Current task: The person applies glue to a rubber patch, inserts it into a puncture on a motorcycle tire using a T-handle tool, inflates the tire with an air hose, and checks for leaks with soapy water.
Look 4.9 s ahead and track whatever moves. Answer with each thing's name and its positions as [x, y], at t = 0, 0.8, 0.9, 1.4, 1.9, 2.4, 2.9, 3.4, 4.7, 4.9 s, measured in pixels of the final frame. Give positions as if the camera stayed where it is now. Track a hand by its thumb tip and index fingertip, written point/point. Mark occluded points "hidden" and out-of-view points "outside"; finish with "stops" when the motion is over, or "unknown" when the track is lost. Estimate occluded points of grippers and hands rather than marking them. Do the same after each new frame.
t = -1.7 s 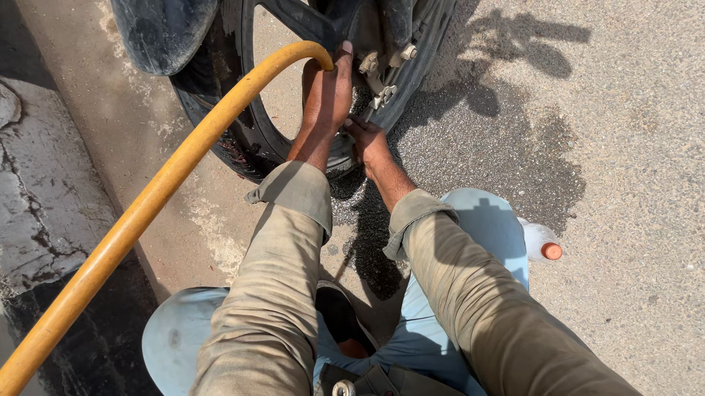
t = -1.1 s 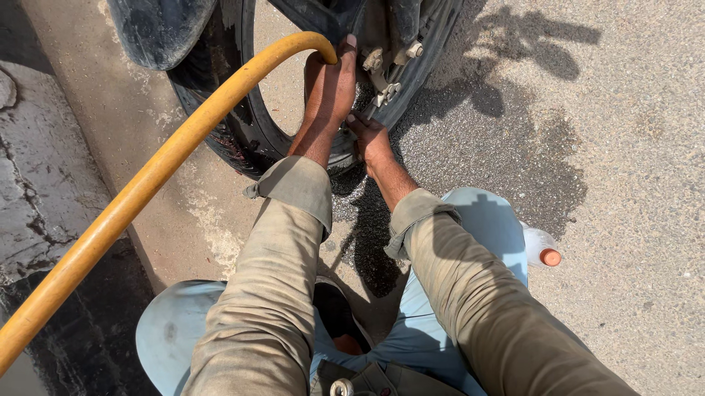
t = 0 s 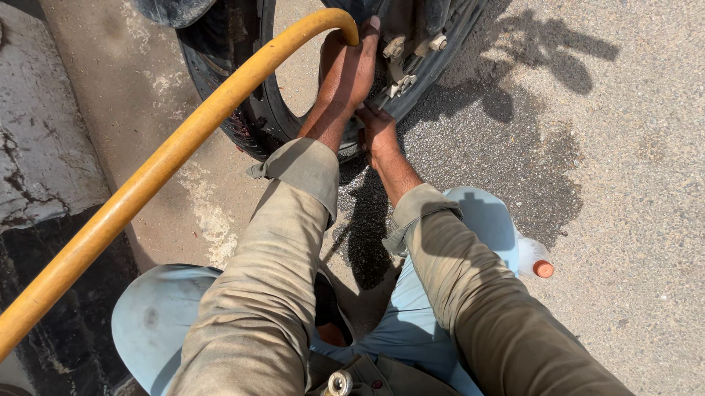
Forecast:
yellow air hose with metal chuck: [160, 165] [168, 139] [169, 145] [159, 247] [155, 338] [154, 341] outside [148, 299] [228, 213] [228, 210]
dial tire pressure gauge: [339, 384] [339, 384] [339, 384] [339, 384] outside outside outside [436, 167] [431, 85] [435, 83]
left hand: [374, 23]/[370, 57] [375, 29]/[372, 54] [374, 33]/[372, 58] [365, 63]/[361, 74] [333, 125]/[338, 147] [332, 142]/[338, 156] [361, 234]/[370, 231] [294, 177]/[307, 196] [310, 154]/[324, 170] [319, 140]/[334, 157]
right hand: [359, 107]/[360, 100] [359, 111]/[361, 104] [360, 113]/[363, 105] [365, 123]/[369, 122] outside outside outside [421, 116]/[410, 110] [389, 89]/[391, 87] [390, 87]/[394, 84]

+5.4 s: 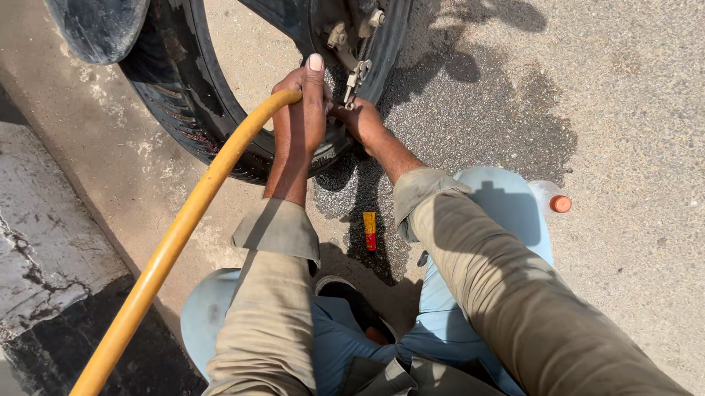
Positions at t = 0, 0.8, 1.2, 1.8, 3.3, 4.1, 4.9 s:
yellow air hose with metal chuck: [189, 215] [128, 118] [144, 178] [139, 181] [142, 245] [258, 346] [258, 338]
dial tire pressure gauge: [375, 115] [366, 154] [365, 158] [368, 157] [369, 155] [388, 82] [384, 80]
left hand: [315, 60]/[324, 100] [316, 16]/[324, 58] [318, 21]/[320, 63] [316, 19]/[322, 62] [307, 26]/[316, 58] [284, 232]/[308, 248] [287, 224]/[308, 241]
right hand: [332, 107]/[332, 110] [330, 108]/[331, 116] [330, 108]/[332, 119] [328, 109]/[331, 120] [327, 113]/[331, 121] [341, 120]/[339, 111] [332, 116]/[323, 99]

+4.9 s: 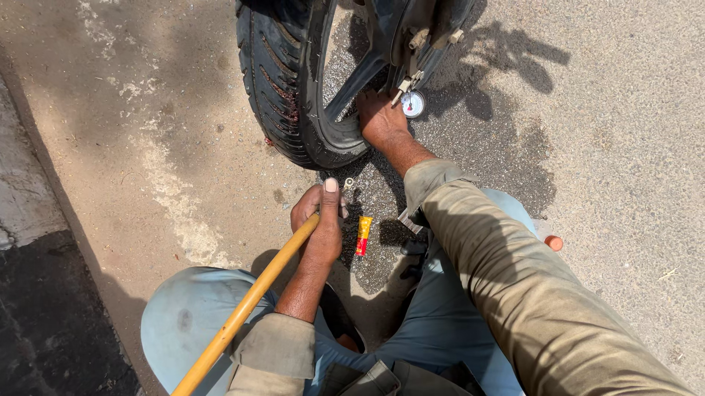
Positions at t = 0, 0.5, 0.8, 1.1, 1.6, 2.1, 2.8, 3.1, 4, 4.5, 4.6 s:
yellow air hose with metal chuck: [256, 293] [270, 297] [168, 285] [34, 279] [112, 332] [168, 370] stops
dial tire pressure gauge: [411, 105] [413, 99] [416, 138] [419, 174] [420, 190] [389, 143] [377, 122] [406, 130] [443, 208] [454, 196] [455, 200]
yellow and red glue tube: [363, 235] [363, 235] [363, 235] [363, 235] [363, 235] [369, 225] [379, 227] hidden hidden hidden hidden
left hand: [332, 181]/[340, 206] [340, 180]/[338, 206] [249, 178]/[255, 190] [71, 203]/[107, 197] [211, 177]/[202, 177] [363, 244]/[350, 235] [376, 240]/[362, 235] [372, 216]/[366, 207] [330, 359]/[337, 327] outside outside
right hand: [369, 114]/[366, 98] [374, 115]/[372, 106] [382, 146]/[379, 133] [384, 177]/[373, 154] [385, 189]/[378, 159] [390, 152]/[392, 128] [380, 129]/[379, 113] [401, 138]/[406, 130] [410, 184]/[413, 181] [414, 172]/[420, 167] [417, 174]/[421, 166]

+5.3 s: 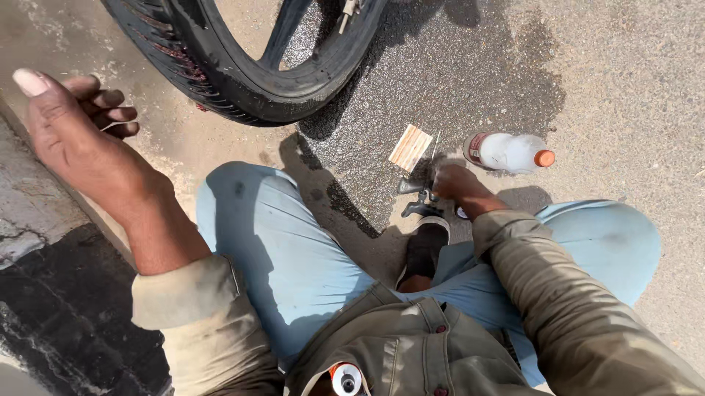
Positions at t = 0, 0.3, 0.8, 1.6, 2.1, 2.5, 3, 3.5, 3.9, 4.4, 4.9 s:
dial tire pressure gauge: [463, 211] [473, 212] [487, 219] hidden hidden hidden hidden hidden hidden hidden hidden
plastic bottle with orange cap and red label: [506, 152] [506, 152] [548, 130] outside outside [493, 384] [473, 347] [463, 59] [459, 58] [504, 21] [504, 21]
black motorcycle wheel with tire: [253, 53] [253, 53] [253, 53] [253, 53] [253, 53] [253, 53] [253, 53] [253, 53] [253, 53] [253, 53] outside
left hand: [55, 78]/[113, 83] [113, 43]/[164, 19] [206, 71]/[274, 63] [177, 125]/[247, 109] [172, 128]/[242, 95] [167, 128]/[248, 102] [173, 130]/[252, 104] [166, 134]/[249, 105] [161, 131]/[241, 109] [204, 143]/[230, 113] [288, 116]/[250, 94]
right hand: [434, 182]/[438, 183] [477, 158]/[496, 167] [532, 99]/[567, 85] [527, 271]/[482, 227] [485, 259]/[467, 225] [493, 250]/[483, 222] [529, 235]/[476, 181] [466, 50]/[498, 7] [438, 73]/[436, 88] outside outside

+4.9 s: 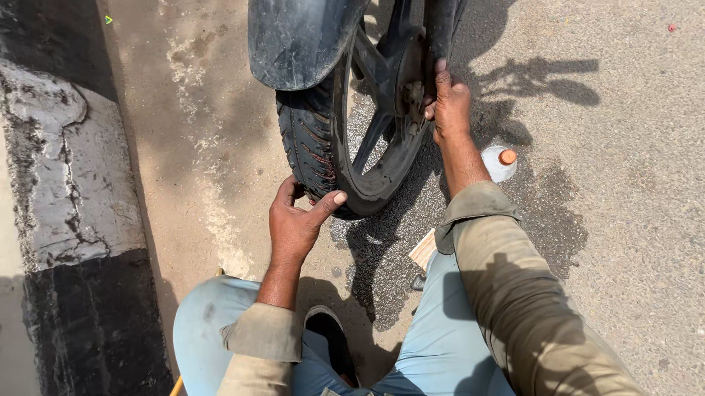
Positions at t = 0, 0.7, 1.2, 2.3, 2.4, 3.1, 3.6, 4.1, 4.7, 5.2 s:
plastic bottle with orange cap and red label: [497, 164] [497, 164] [497, 164] [475, 162] [473, 164] [418, 332] outside outside outside outside
black motorcycle wheel with tire: [358, 116] [363, 125] [362, 130] [333, 128] [340, 125] [339, 110] stops
left hand: [340, 195]/[318, 175] [355, 230]/[284, 193] [352, 239]/[304, 208] [345, 228]/[308, 206] [349, 228]/[308, 207] [353, 225]/[308, 209] [351, 224]/[305, 207] [348, 223]/[302, 204] [337, 209]/[299, 197] [348, 222]/[305, 204]
right hand: [444, 62]/[429, 81] [451, 58]/[447, 90] [456, 62]/[448, 89] [459, 169]/[504, 170] [462, 160]/[500, 146] [482, 212]/[454, 209] [400, 251]/[395, 258] [392, 256]/[382, 261] [351, 280]/[342, 289] [416, 243]/[406, 199]

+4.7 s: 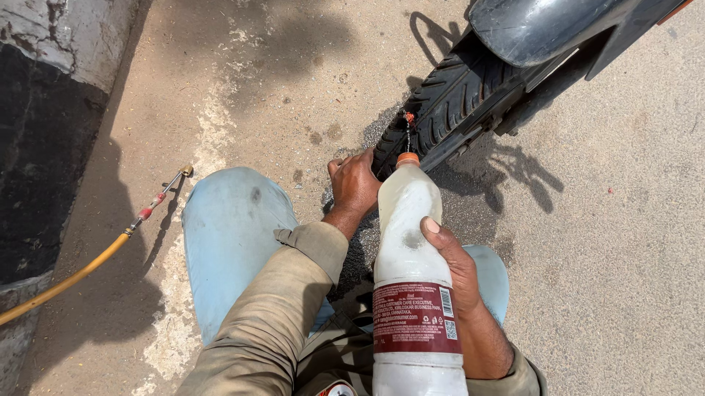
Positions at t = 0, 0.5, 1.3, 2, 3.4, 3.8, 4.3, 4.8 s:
yellow air hose with metal chuck: [97, 262] [97, 262] [97, 262] [97, 262] outside [45, 219] [289, 182] [381, 169]
plastic bottle with orange cap and red label: [414, 277] [490, 236] [542, 243] [586, 192] stops
left hand: [398, 179]/[370, 149] [404, 193]/[376, 158] [398, 185]/[369, 139] [393, 170]/[374, 136] [134, 235]/[83, 220] [187, 161]/[175, 158] [443, 225]/[433, 209] [482, 161]/[467, 175]
right hand: [437, 225]/[406, 232] [529, 222]/[504, 197] [514, 231]/[510, 239] [533, 144]/[490, 150] [493, 147]/[461, 157] [384, 196]/[390, 188] [389, 196]/[403, 196] [412, 182]/[434, 167]

